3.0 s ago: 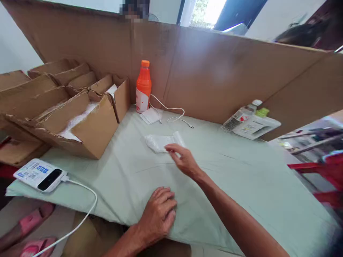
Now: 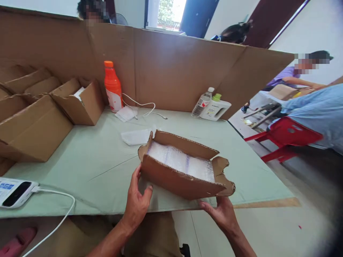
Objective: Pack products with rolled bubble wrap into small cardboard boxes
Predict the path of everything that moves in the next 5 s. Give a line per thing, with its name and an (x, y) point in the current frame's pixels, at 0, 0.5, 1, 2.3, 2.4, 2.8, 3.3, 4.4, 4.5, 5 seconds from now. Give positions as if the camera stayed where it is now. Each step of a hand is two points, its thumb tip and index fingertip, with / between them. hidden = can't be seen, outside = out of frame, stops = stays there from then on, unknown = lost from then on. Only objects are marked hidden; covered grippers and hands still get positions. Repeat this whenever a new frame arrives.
cardboard bin of bubble wrap: (185, 170) (200, 168) (248, 132) (232, 123) stops
left hand: (148, 184)/(141, 167) (169, 175)/(160, 156) (166, 188)/(173, 179) (152, 195)/(157, 186) (142, 186)/(148, 178) (134, 183)/(140, 177) (133, 184)/(139, 179) (124, 179)/(127, 170) stops
right hand: (199, 198)/(206, 181) (207, 189)/(217, 174) (241, 141)/(274, 139) (171, 175)/(170, 162) (171, 175)/(169, 162) (171, 175)/(169, 162) (170, 174)/(169, 164) (165, 175)/(166, 164) stops

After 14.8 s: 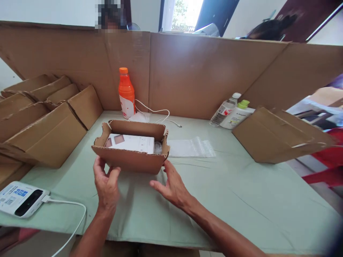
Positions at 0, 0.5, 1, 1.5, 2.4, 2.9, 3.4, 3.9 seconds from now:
cardboard bin with white product box: (132, 150) (130, 154) (130, 156) (136, 155) (129, 157) (126, 157) (128, 156) (119, 152)
rolled bubble wrap: (158, 147) (159, 153) (155, 155) (146, 147) (179, 122) (195, 129) (177, 131) (185, 125)
left hand: (118, 165)/(104, 152) (111, 172)/(101, 166) (107, 179)/(96, 167) (108, 182)/(97, 169) (108, 181)/(96, 167) (103, 179)/(81, 165) (109, 173)/(91, 161) (106, 170)/(94, 163)
right hand: (151, 181)/(157, 157) (158, 193)/(161, 167) (172, 174)/(165, 162) (157, 158)/(163, 162) (202, 126)/(196, 130) (212, 142)/(207, 140) (189, 147)/(188, 140) (146, 177)/(147, 154)

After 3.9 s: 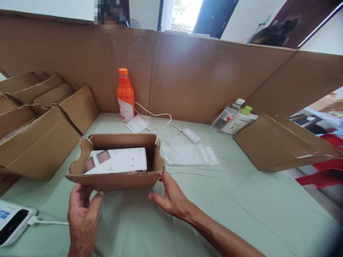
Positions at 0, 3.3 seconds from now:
cardboard bin with white product box: (118, 165) (158, 149)
left hand: (102, 187)/(89, 178) (36, 173)/(54, 169)
right hand: (149, 195)/(149, 166) (55, 101)/(54, 99)

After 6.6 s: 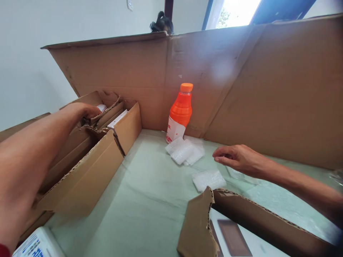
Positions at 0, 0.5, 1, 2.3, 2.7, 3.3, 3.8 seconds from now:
cardboard bin with white product box: (247, 227) (247, 227) (247, 227) outside (209, 241) (203, 223) (209, 228)
long flat bubble wrap bag: (289, 203) (289, 203) (289, 203) (289, 203) (289, 203) outside outside
small bubble wrap piece: (101, 109) (107, 91) (120, 52) (284, 189) stops
right hand: (214, 157)/(215, 161) (210, 166)/(211, 170) (261, 165)/(254, 168) outside outside outside outside

